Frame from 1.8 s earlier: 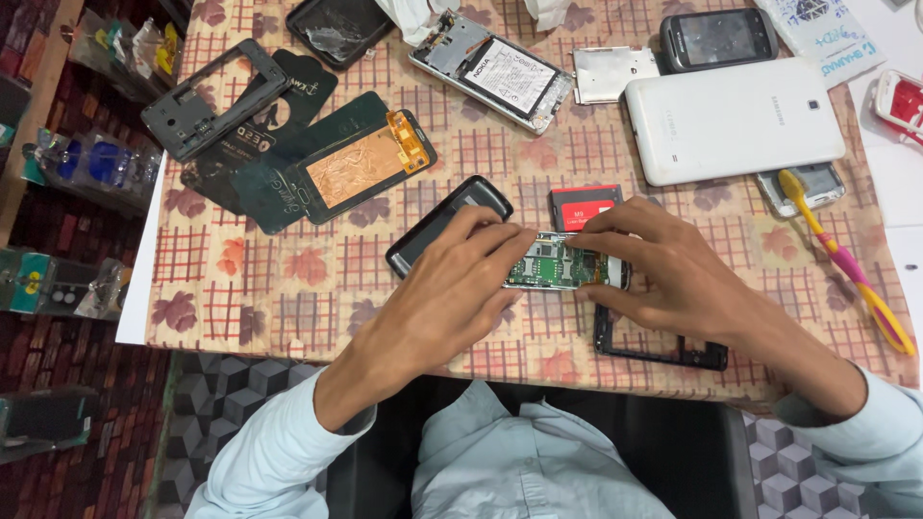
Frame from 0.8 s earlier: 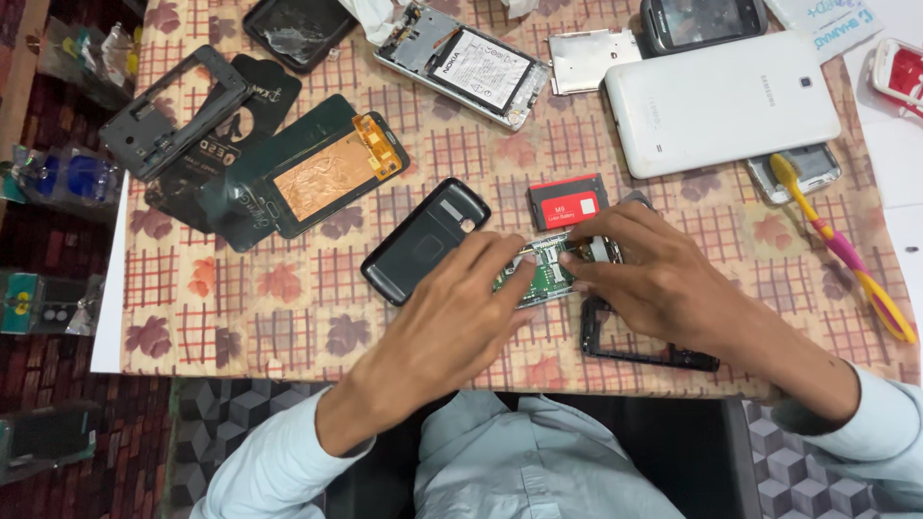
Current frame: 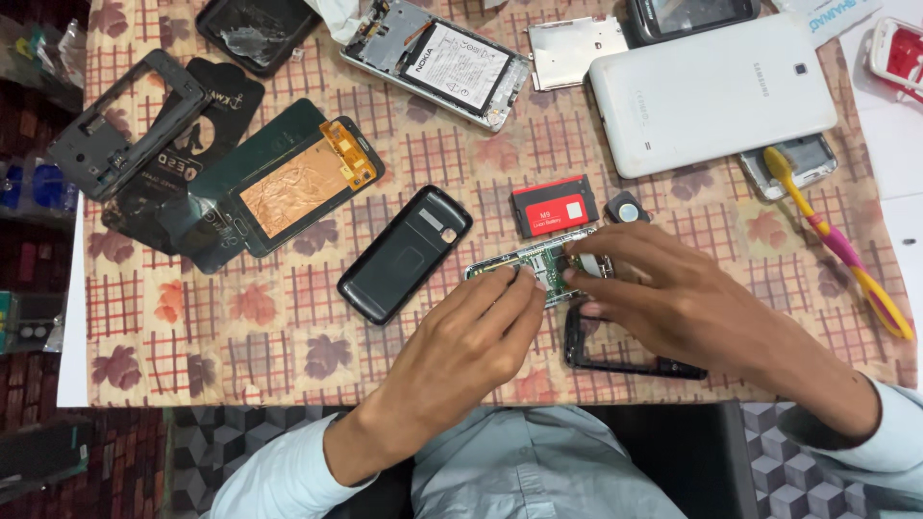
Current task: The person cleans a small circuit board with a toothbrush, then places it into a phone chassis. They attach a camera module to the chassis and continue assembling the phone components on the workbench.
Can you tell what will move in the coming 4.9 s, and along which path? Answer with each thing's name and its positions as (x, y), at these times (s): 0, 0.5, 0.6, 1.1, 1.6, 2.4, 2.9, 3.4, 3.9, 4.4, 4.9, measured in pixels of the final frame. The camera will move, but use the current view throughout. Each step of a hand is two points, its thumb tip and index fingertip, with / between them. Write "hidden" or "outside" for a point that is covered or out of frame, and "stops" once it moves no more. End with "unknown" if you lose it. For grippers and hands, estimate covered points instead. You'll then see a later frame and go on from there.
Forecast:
phone chassis with green circuit board: (537, 270) (544, 273) (544, 272) (546, 279) (550, 276) (561, 272) (565, 274) stops
black plastic phone frame: (635, 343) (632, 343) (632, 345) (640, 340) (678, 350) stops
left hand: (509, 328)/(532, 285) (505, 329)/(546, 280) (507, 330)/(547, 280) (503, 337)/(546, 287) (538, 337)/(552, 296) (566, 314)/(578, 265) (567, 312)/(582, 258) (571, 311)/(587, 257) stops
right hand: (594, 316)/(579, 284) (660, 396)/(652, 343) (668, 400)/(654, 347) (669, 382)/(662, 340) (668, 276)/(653, 241) (622, 243)/(632, 196) (628, 236)/(620, 181) (617, 240)/(612, 195) (616, 241)/(610, 195) (622, 240)/(608, 200) (665, 208)/(638, 182)

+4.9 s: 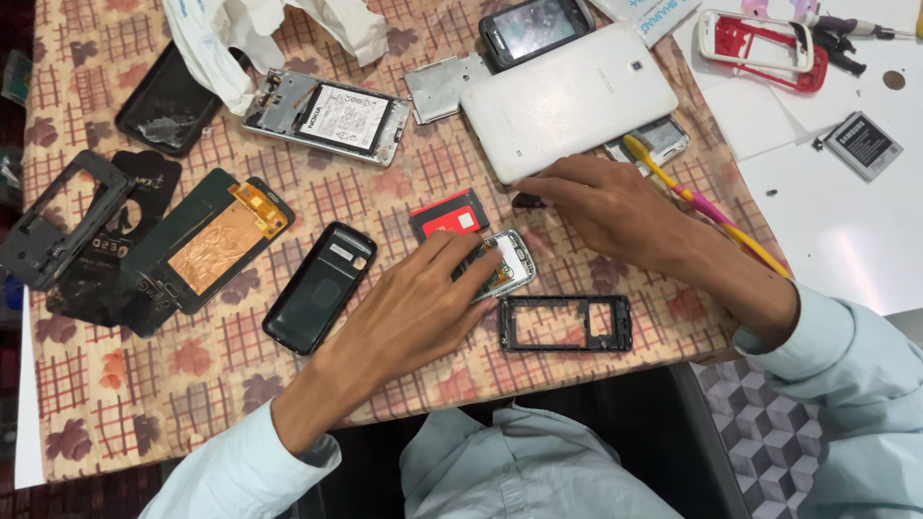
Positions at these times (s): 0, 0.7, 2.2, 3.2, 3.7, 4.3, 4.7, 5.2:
phone chassis with green circuit board: (477, 274) (482, 272) (490, 264) (484, 257) stops
black plastic phone frame: (564, 323) (564, 323) (548, 311) (538, 313) (535, 307) stops
small black module with round center: (528, 200) (527, 223) (569, 334) (580, 294) (578, 296) (579, 273) (581, 277) (575, 289)
left hand: (485, 308)/(493, 253) (491, 302)/(495, 262) (483, 305)/(510, 246) (514, 353)/(509, 297) stops
right hand: (553, 201)/(522, 183) (543, 244)/(526, 207) (611, 330)/(554, 325) (605, 302)/(573, 281) (607, 326)/(583, 290) (601, 266)/(593, 256) (596, 261)/(592, 258) (581, 284)/(576, 258)

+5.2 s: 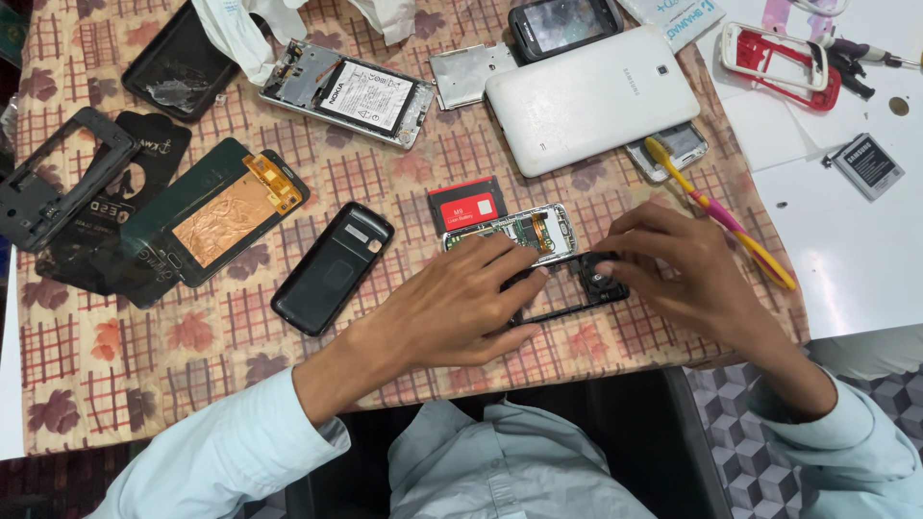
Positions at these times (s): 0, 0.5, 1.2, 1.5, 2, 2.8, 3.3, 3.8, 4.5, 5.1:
black plastic phone frame: (565, 288) (565, 289) (565, 291) (565, 292) (566, 291) (564, 286) (564, 286) (559, 284) (561, 290) (547, 332)
small black module with round center: (601, 277) (601, 278) (604, 283) (604, 283) (605, 281) (599, 275) (597, 281) (591, 268) (600, 278) (587, 314)
left hand: (531, 338)/(534, 275) (529, 335)/(533, 276) (528, 337)/(536, 274) (528, 335)/(536, 275) (531, 337)/(536, 277) (531, 336)/(533, 276) (539, 319)/(534, 278) (532, 318)/(520, 290) (531, 329)/(566, 272) (554, 315)/(564, 293)
right hand: (604, 274)/(601, 247) (615, 316)/(592, 250) (617, 312)/(601, 260) (615, 305)/(597, 258) (621, 300)/(606, 273) (609, 291)/(600, 266) (618, 310)/(605, 276) (625, 286)/(615, 269) (622, 286)/(611, 278) (600, 331)/(593, 332)

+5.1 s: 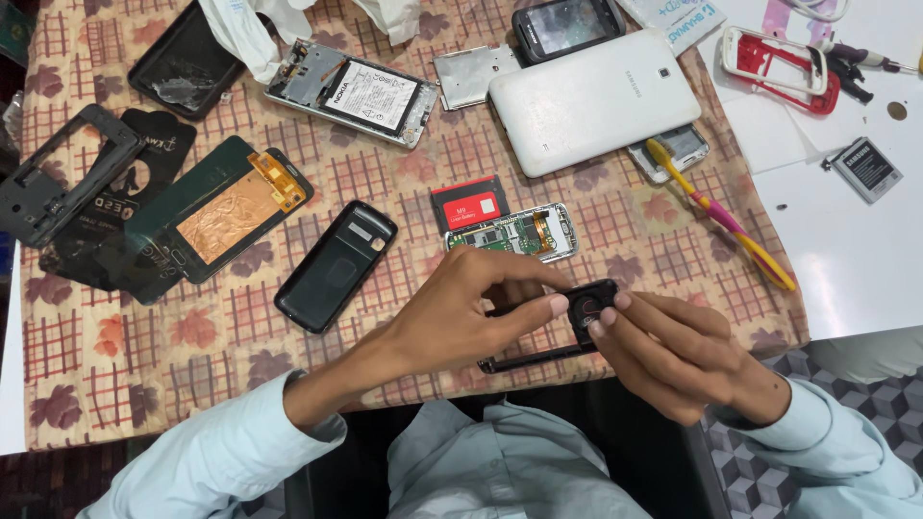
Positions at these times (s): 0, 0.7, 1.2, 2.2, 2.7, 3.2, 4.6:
black plastic phone frame: (549, 326) (530, 299) (530, 288) (528, 288) (532, 283) (547, 276) (574, 294)
small black module with round center: (590, 308) (566, 281) (562, 273) (550, 264) (548, 253) (556, 242) (554, 265)
left hand: (556, 309)/(566, 288) (542, 277)/(539, 282) (544, 267)/(537, 270) (554, 282)/(546, 244) (551, 275)/(538, 244) (547, 262)/(544, 242) (547, 267)/(547, 252)
right hand: (602, 326)/(595, 327) (609, 287)/(587, 274) (571, 287)/(559, 268) (570, 278)/(558, 245) (572, 273)/(560, 255) (582, 250)/(570, 234) (568, 262)/(553, 234)

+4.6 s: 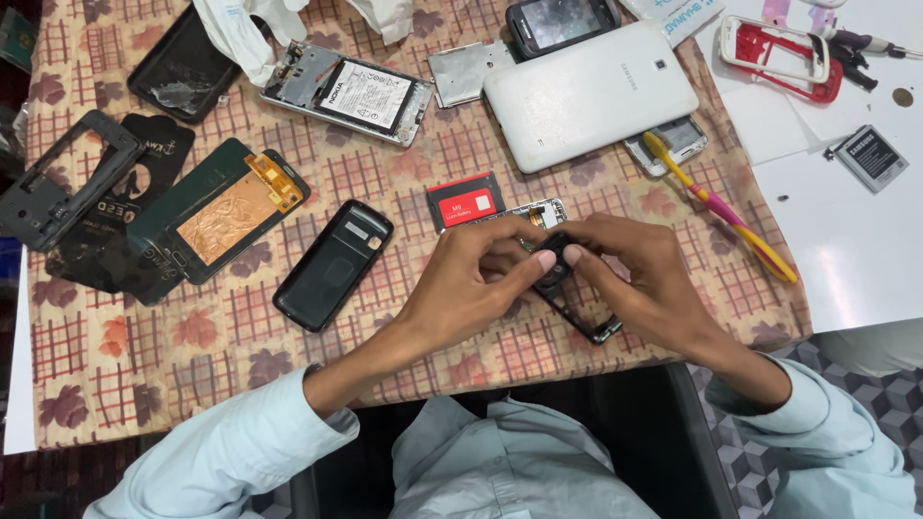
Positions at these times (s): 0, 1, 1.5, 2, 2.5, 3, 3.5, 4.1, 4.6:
black plastic phone frame: (575, 287) (586, 255) (582, 253) (573, 255) (640, 244) (595, 201) (576, 209) (575, 189) (572, 200)
small black module with round center: (555, 258) (573, 232) (575, 223) (574, 229) (607, 259) (566, 244) (560, 242) (551, 231) (551, 229)
left hand: (549, 260)/(548, 245) (546, 241)/(543, 196) (545, 229)/(542, 224) (550, 230)/(544, 231) (558, 254)/(577, 239) (546, 250)/(549, 230) (549, 240)/(551, 202) (535, 222)/(548, 179) (534, 220)/(553, 183)
right hand: (569, 255)/(554, 227) (587, 248)/(575, 229) (601, 224)/(576, 222) (587, 234)/(572, 227) (621, 262)/(616, 263) (597, 270)/(586, 236) (570, 257)/(574, 213) (578, 236)/(565, 210) (574, 232)/(562, 207)

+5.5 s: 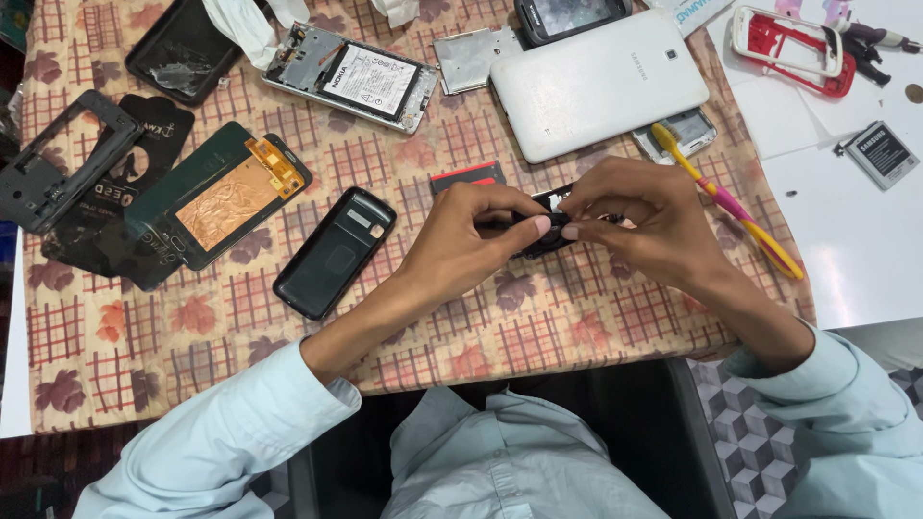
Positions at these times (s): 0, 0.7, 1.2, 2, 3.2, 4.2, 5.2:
small black module with round center: (555, 225) (555, 221) (549, 219) (548, 224) (544, 229) (539, 228) (539, 250)
left hand: (545, 227)/(548, 223) (539, 224)/(543, 223) (539, 216)/(540, 211) (539, 218)/(541, 212) (521, 200)/(549, 188) (519, 204)/(548, 190) (539, 227)/(551, 203)
right hand: (573, 228)/(566, 203) (570, 232)/(562, 202) (579, 225)/(571, 204) (577, 236)/(555, 212) (555, 257)/(570, 225) (550, 265)/(547, 243) (562, 267)/(557, 257)

